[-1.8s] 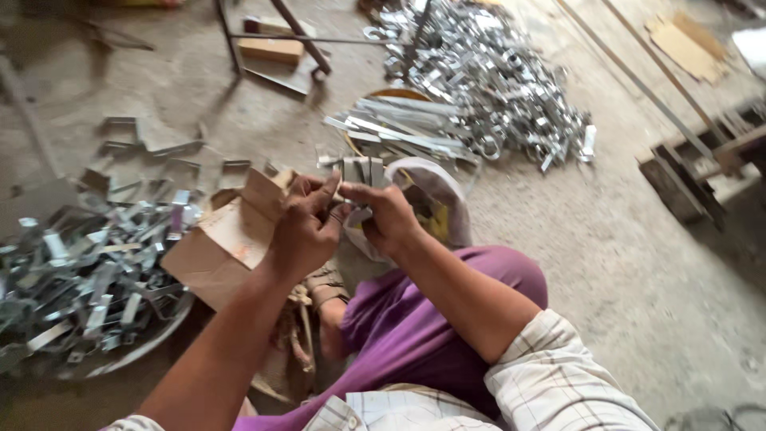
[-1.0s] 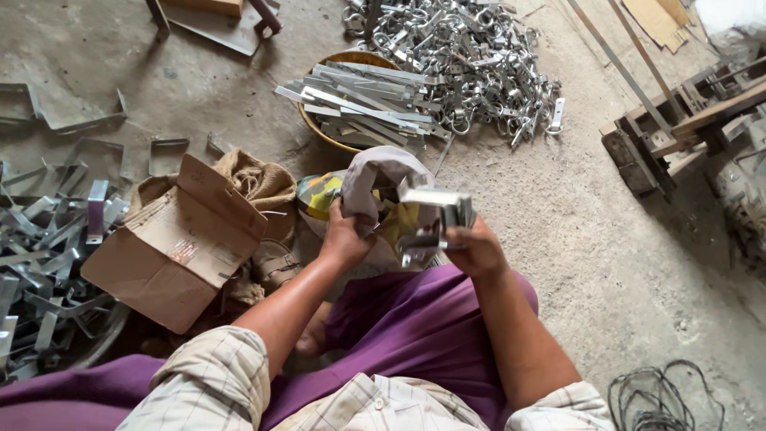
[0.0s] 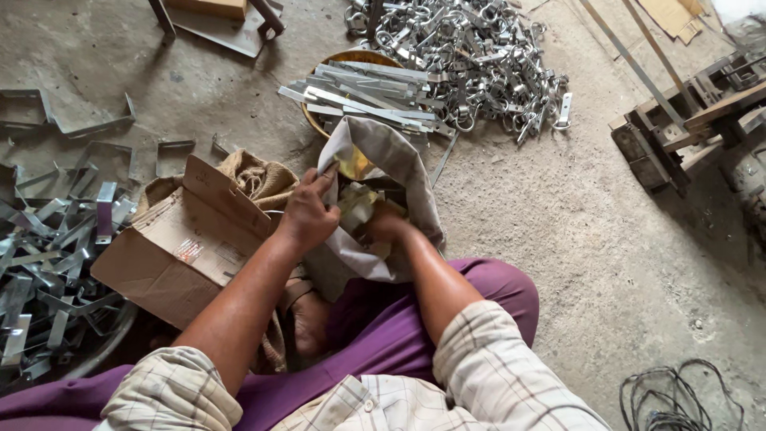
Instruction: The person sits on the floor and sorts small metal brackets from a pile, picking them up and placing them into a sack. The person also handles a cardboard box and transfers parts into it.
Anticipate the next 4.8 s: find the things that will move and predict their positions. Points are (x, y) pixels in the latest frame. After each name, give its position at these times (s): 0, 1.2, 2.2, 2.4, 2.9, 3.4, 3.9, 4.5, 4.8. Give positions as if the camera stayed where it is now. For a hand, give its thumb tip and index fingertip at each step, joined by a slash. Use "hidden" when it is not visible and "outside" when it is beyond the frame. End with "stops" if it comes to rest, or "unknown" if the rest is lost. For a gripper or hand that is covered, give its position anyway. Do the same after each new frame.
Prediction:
white and yellow sack: (377, 201) (385, 200) (360, 220) (360, 226) (315, 266) stops
left hand: (334, 206)/(334, 164) (325, 213)/(334, 175) (332, 229)/(337, 193) (329, 224)/(339, 190) (289, 227)/(281, 175) outside outside outside outside
right hand: (359, 233)/(365, 217) (412, 181)/(410, 180) (370, 214)/(372, 205) (389, 224)/(391, 221) (398, 197)/(387, 189) (299, 133)/(280, 137) (280, 198)/(254, 180) (142, 262)/(105, 232) (160, 245)/(123, 219)

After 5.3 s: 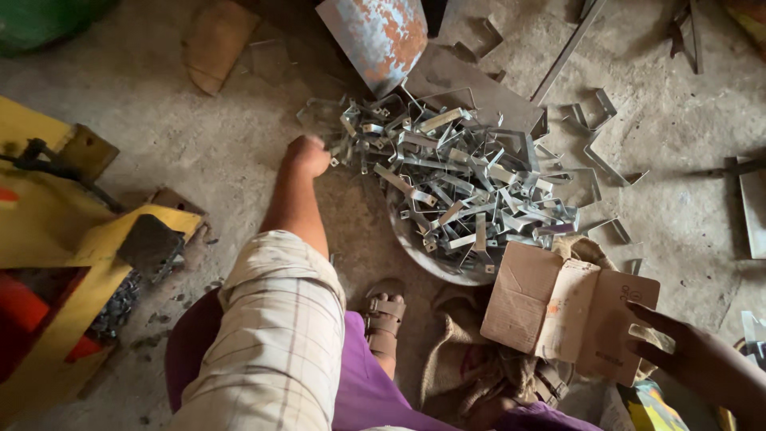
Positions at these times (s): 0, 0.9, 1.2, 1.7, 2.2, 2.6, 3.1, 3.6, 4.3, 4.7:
bunch of bent metal brackets: hidden (454, 145) (488, 148) (517, 208) (480, 215) (483, 226) (448, 205) (461, 212) (444, 153) (472, 134)
left hand: (326, 155)/(322, 152) (446, 164)/(442, 159) (442, 128)/(435, 129) (345, 152)/(349, 144) (333, 164)/(349, 138) (359, 208)/(346, 202) (407, 199)/(414, 198) (315, 164)/(311, 159) (428, 172)/(431, 161) (324, 118)/(323, 113)
right hand: (632, 347)/(632, 307) (516, 232)/(506, 219) (502, 156)/(484, 154) (532, 191)/(519, 193) (485, 200)/(475, 202) (489, 211)/(481, 212) (440, 210)/(444, 204) (456, 225)/(454, 219) (451, 157)/(445, 157) (478, 143)/(476, 146)

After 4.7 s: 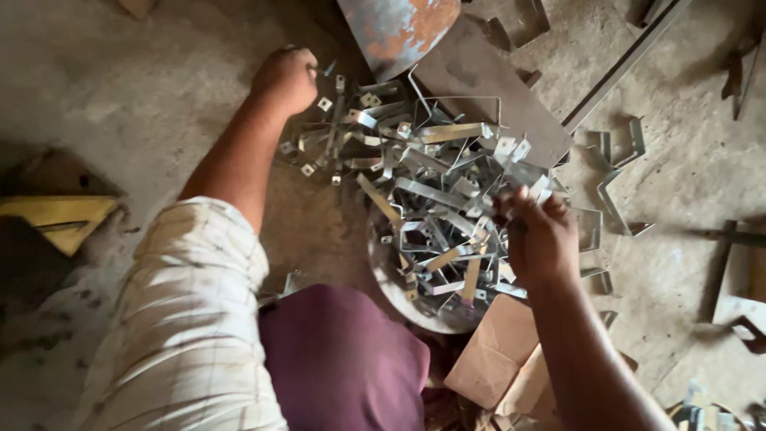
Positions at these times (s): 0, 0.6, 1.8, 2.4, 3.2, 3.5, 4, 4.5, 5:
bunch of bent metal brackets: (521, 180) (539, 227) (582, 255) (540, 274) (546, 271) (563, 304) (562, 311) (564, 314) (535, 283)
left hand: (314, 74)/(313, 65) (269, 60)/(264, 58) (513, 226)/(504, 241) (532, 272)/(521, 271) (490, 292)/(485, 265) (386, 114)/(385, 113) (364, 168)/(357, 150) (306, 133)/(317, 140) (524, 314)/(514, 301)
right hand: (524, 195)/(520, 198) (545, 241)/(540, 239) (529, 280)/(538, 267) (527, 299)/(537, 276) (546, 286)/(555, 277) (581, 305)/(575, 298) (572, 311)/(570, 303) (582, 307)/(577, 300) (539, 302)/(532, 285)

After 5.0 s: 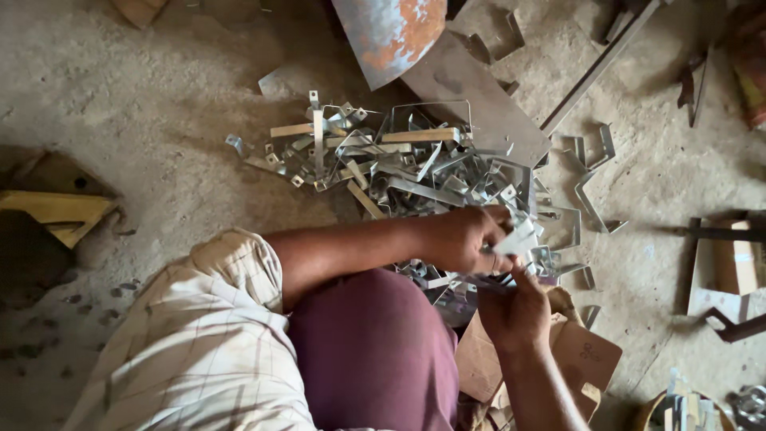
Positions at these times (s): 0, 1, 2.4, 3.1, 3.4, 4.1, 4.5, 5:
bunch of bent metal brackets: (515, 245) (509, 239) (533, 263) (530, 209) (584, 246) (573, 269) (582, 274) (600, 254)
left hand: (505, 270)/(496, 262) (484, 278)/(475, 251) (473, 202)/(485, 131) (498, 187)/(489, 174) (356, 157)/(368, 139) (363, 116)/(375, 104) (344, 173)/(356, 174) (381, 165)/(380, 167)
right hand: (520, 264)/(513, 251) (513, 244)/(507, 233) (512, 286)/(521, 278) (507, 227)/(521, 211) (582, 256)/(595, 236) (576, 277)/(583, 259) (588, 279)/(592, 262) (591, 264)/(605, 249)

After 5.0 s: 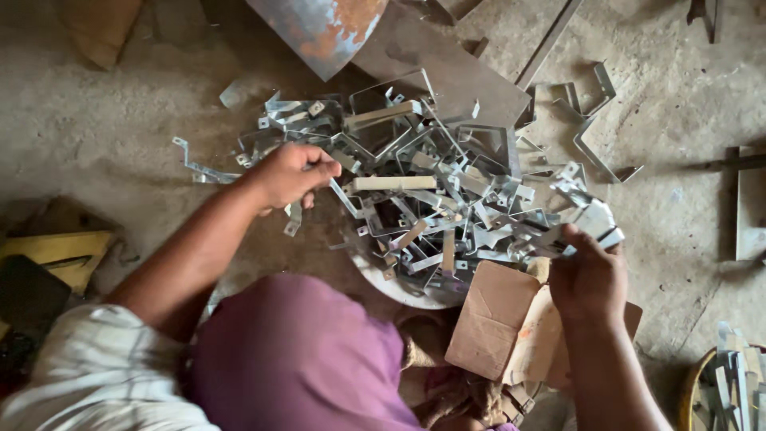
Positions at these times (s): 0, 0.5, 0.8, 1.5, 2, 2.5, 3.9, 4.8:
bunch of bent metal brackets: (583, 219) (513, 222) (588, 345) outside outside outside outside outside
left hand: (337, 174)/(340, 176) (424, 198)/(447, 160) (547, 360)/(600, 293) outside outside outside outside outside
right hand: (575, 231)/(587, 212) (495, 241)/(505, 219) (588, 360)/(587, 310) outside outside outside outside outside

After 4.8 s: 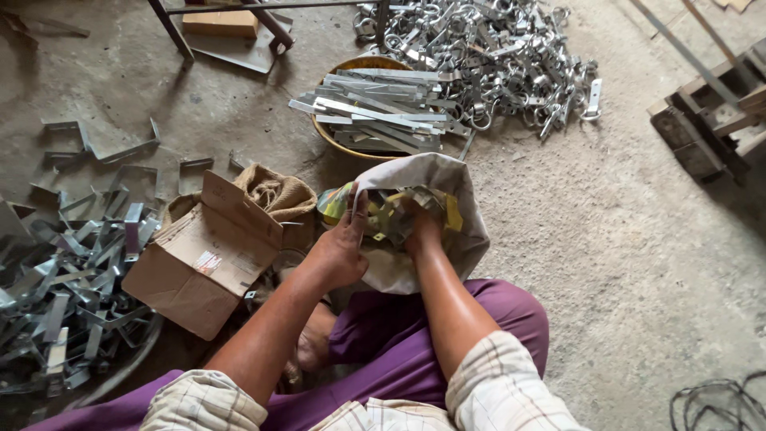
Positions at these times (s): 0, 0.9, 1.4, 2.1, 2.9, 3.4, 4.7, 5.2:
white and yellow sack: (409, 223) (403, 227) (406, 232) (405, 220) (378, 200) stops
left hand: (359, 261)/(359, 187) (344, 252)/(348, 185) (334, 249)/(327, 185) (326, 238)/(325, 181) outside outside outside outside
right hand: (407, 199)/(407, 195) (338, 196)/(343, 189) (350, 230)/(355, 220) (427, 266)/(429, 251) (364, 259)/(348, 234) (318, 255)/(292, 225) (137, 274)/(110, 256) outside

